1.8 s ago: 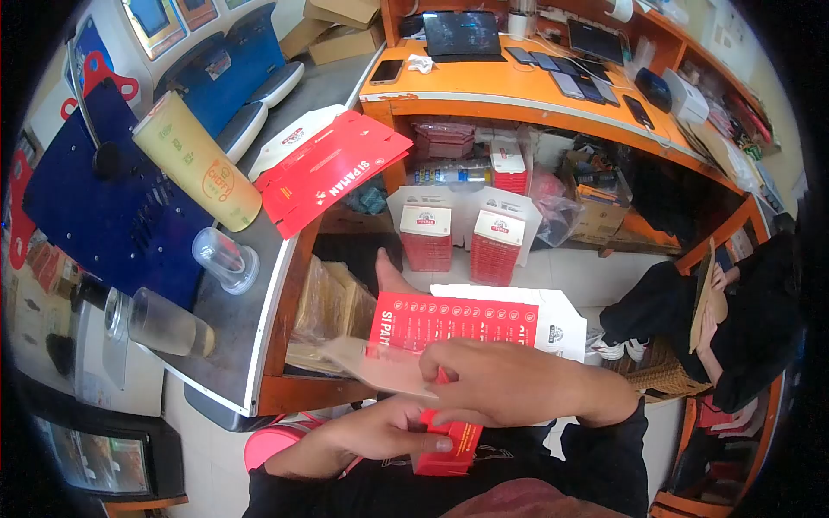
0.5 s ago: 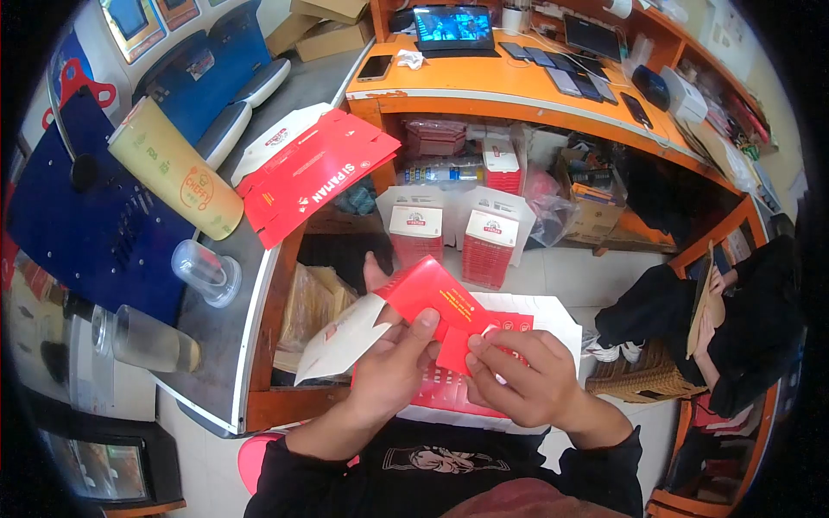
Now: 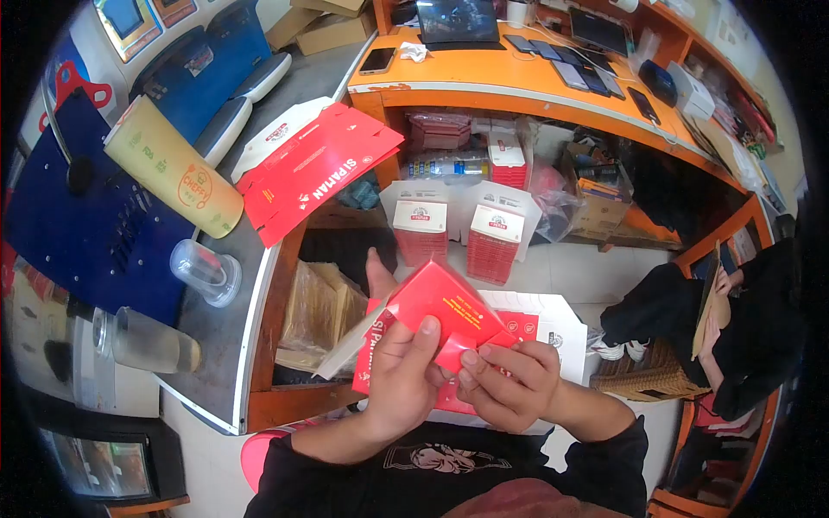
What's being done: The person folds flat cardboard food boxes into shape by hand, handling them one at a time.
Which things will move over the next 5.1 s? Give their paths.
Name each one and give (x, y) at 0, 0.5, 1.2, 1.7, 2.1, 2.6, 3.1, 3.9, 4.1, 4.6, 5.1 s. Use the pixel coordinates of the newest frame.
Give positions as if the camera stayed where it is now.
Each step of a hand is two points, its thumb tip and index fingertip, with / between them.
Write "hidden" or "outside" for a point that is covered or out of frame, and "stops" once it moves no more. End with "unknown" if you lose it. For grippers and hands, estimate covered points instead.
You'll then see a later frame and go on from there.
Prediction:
red and white cardboard food box: (438, 317) (448, 312) (464, 345) (491, 321) (472, 351) (484, 352) (478, 330) (462, 311) (528, 332) (562, 353) (556, 362)
stack of nested red food boxes: (453, 382) (453, 382) (453, 382) (453, 382) (453, 382) (453, 382) (453, 382) (453, 382) (453, 382) (439, 367) (447, 360)
left hand: (430, 317)/(440, 279) (430, 327)/(453, 299) (433, 344)/(466, 333) (407, 308)/(410, 300) (422, 332)/(423, 297) (437, 423)/(426, 289) (438, 401)/(396, 285) (414, 365)/(402, 248) (479, 369)/(496, 253) (533, 326)/(526, 317) (536, 331)/(529, 330)
right hand: (471, 380)/(469, 379) (477, 369)/(481, 366) (468, 401)/(462, 364) (520, 367)/(552, 324) (523, 355)/(538, 312) (549, 344)/(537, 297) (538, 395)/(541, 297) (529, 400)/(569, 331) (524, 429)/(561, 380) (559, 407)/(561, 387) (534, 414)/(530, 395)

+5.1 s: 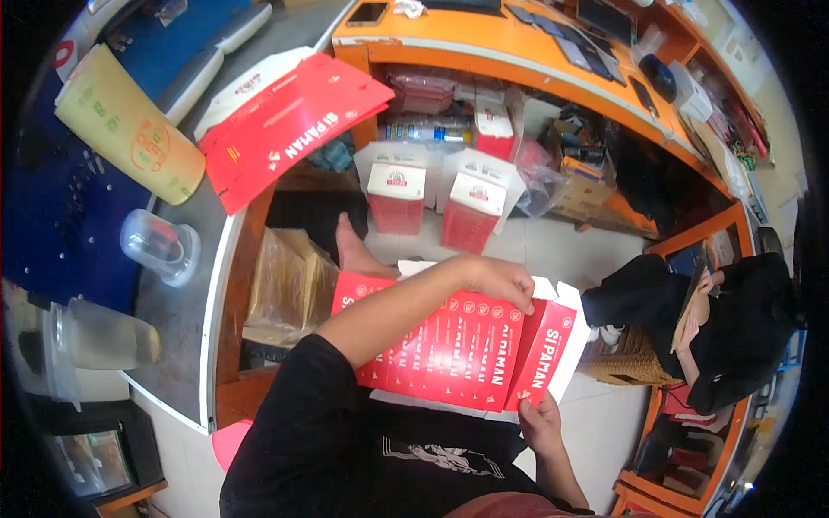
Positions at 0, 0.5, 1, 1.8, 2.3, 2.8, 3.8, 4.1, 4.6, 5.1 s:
red and white cardboard food box: (547, 350) (549, 348) (523, 370) (521, 378) (516, 374) (515, 365) (513, 352) (505, 338) (496, 331) (494, 330)
stack of nested red food boxes: (437, 347) (433, 345) (418, 358) (421, 359) (426, 360) (427, 356) (427, 343) (428, 333) (423, 328) (426, 324)
left hand: (528, 315)/(519, 313) (523, 317)/(521, 306) (510, 335)/(507, 323) (511, 335)/(505, 324) (501, 334)/(506, 315) (505, 324)/(515, 291) (475, 401)/(487, 396) (476, 387)/(483, 381) stops
right hand: (524, 404)/(518, 382) (524, 394)/(523, 376) (496, 412)/(494, 394) (520, 334)/(525, 328) (517, 325)/(514, 322) (538, 326)/(543, 300) (506, 401)/(510, 388) (502, 385)/(505, 373) (502, 376)/(503, 370) (496, 373)/(500, 364)

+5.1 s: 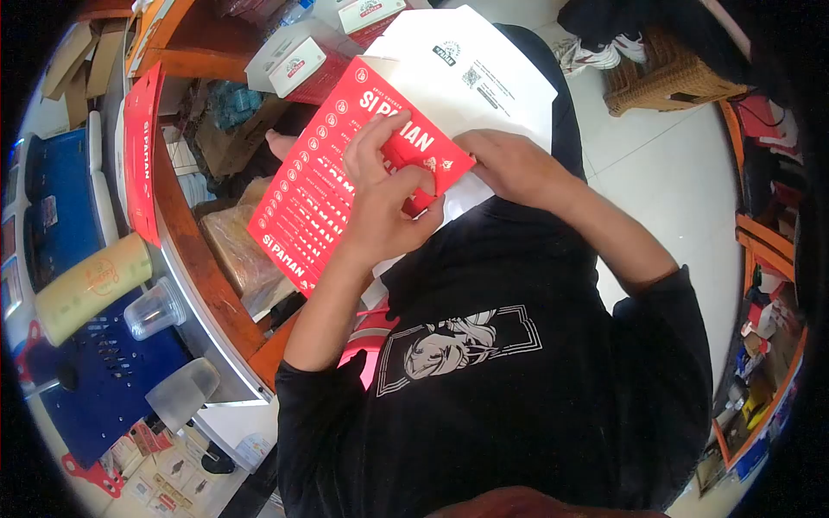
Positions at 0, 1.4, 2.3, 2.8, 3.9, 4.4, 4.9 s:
red and white cardboard food box: (409, 120) (421, 129) (435, 141) (422, 135) (424, 129) (421, 136) (433, 146)
stack of nested red food boxes: (334, 175) (345, 201) (345, 199) (323, 202) (331, 199) (326, 204) (343, 205)
left hand: (431, 197)/(424, 194) (360, 117)/(343, 89) (363, 115)/(364, 94) (417, 238)/(402, 212) (432, 221)/(431, 212) (424, 227)/(412, 184) (330, 146)/(317, 155)
right hand: (469, 164)/(461, 150) (365, 87)/(364, 35) (363, 93)/(367, 83) (460, 228)/(438, 209) (457, 202)/(461, 195) (467, 214)/(459, 178) (356, 61)/(336, 97)

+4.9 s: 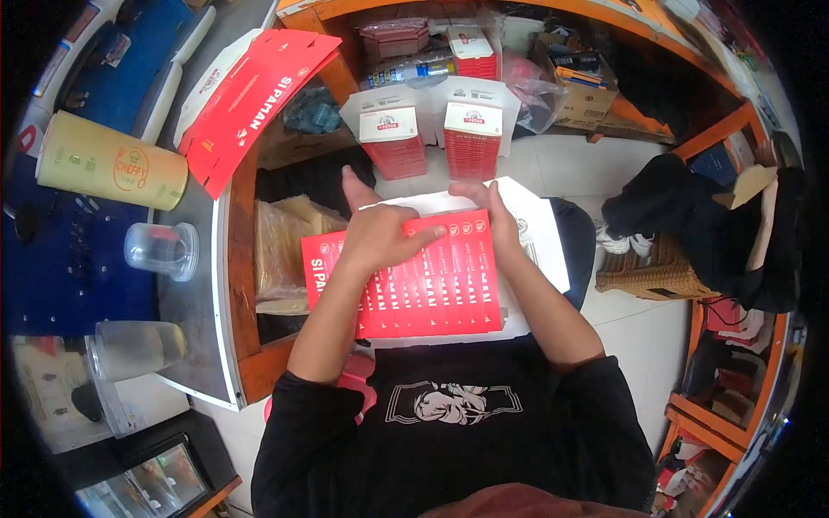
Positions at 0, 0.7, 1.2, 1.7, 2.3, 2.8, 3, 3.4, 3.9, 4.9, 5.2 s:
red and white cardboard food box: (495, 272) (495, 272) (522, 281) (521, 281) (521, 281) (521, 281) (521, 281) hidden hidden hidden hidden
stack of nested red food boxes: (408, 278) (402, 280) (423, 293) stops
red and white cardboard food box: (255, 106) (255, 106) (255, 106) (250, 93) (180, 34) (195, 43) (166, 43) (107, 84) (456, 135) (531, 151) (521, 298)
flat red and white box blank: hidden hidden hidden hidden (249, 81) (249, 81) (249, 81) (237, 104) (249, 104) stops
left hand: (441, 234)/(413, 229) (317, 244)/(329, 249) (333, 247)/(333, 249) (263, 124)/(241, 114) (152, 99)/(151, 89) (144, 104)/(144, 104) (118, 106)/(120, 108) unknown
right hand: (491, 185)/(453, 195) (525, 290)/(498, 283) (529, 344)/(518, 322) (541, 217)/(540, 203) (558, 215)/(565, 190) (478, 148)/(483, 117) (383, 52)/(378, 79) (271, 114)/(300, 99) (547, 232)/(536, 208) (552, 277)/(552, 185) (524, 329)/(490, 258)

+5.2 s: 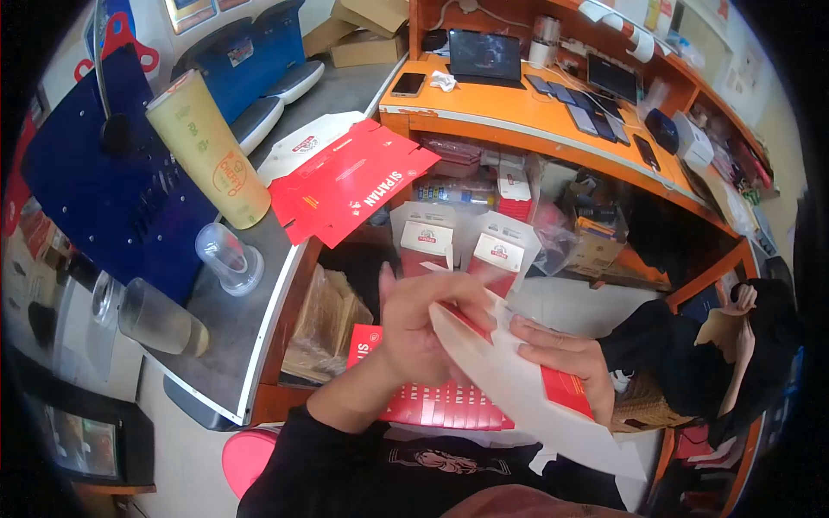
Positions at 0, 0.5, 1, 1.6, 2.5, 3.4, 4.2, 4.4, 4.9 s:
red and white cardboard food box: (531, 376) (562, 356) (551, 347) (555, 339) (536, 346) (513, 344) (579, 367) (564, 434) (584, 289)
left hand: (495, 349)/(486, 293) (510, 386)/(509, 361) (467, 380)/(487, 368) (545, 415)/(549, 412) (542, 427)/(558, 416) (540, 429)/(556, 414) (536, 468)/(554, 446) (539, 457)/(559, 434) (559, 315)/(577, 285)
right hand: (532, 392)/(522, 343) (652, 323)/(633, 267) (598, 291)/(585, 252) (621, 421)/(633, 382) (588, 422)/(584, 404) (565, 434)/(548, 418) (573, 471)/(631, 424) (566, 414)/(594, 359) (529, 397)/(568, 379)

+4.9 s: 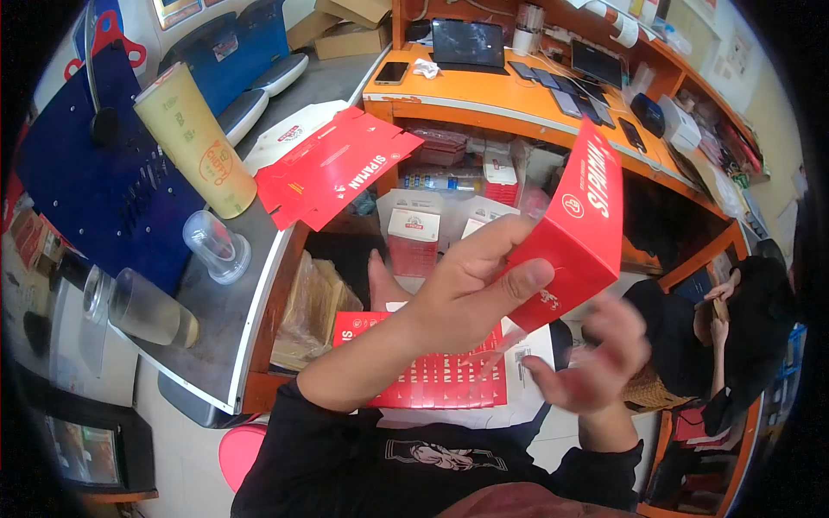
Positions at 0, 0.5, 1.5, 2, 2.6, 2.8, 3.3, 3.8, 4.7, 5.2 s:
red and white cardboard food box: (570, 253) (530, 231) (529, 358) (528, 314) (526, 300) (532, 291) (501, 310) (480, 324) (443, 384) (470, 331)
left hand: (544, 272)/(561, 244) (515, 236)/(528, 209) (508, 392)/(522, 392) (513, 375)/(526, 349) (515, 352)/(518, 341) (518, 346)/(513, 333) (503, 325)/(499, 323) (486, 383)/(506, 360) (466, 425)/(485, 391) (456, 326)/(471, 299)
right hand: (521, 368)/(560, 344) (514, 325)/(527, 314) (525, 405)/(550, 282) (566, 269)/(534, 260) (542, 319)/(558, 284) (568, 307)/(571, 295) (528, 360)/(536, 329) (535, 371)/(534, 342) (497, 408)/(491, 394) (483, 416)/(495, 384)

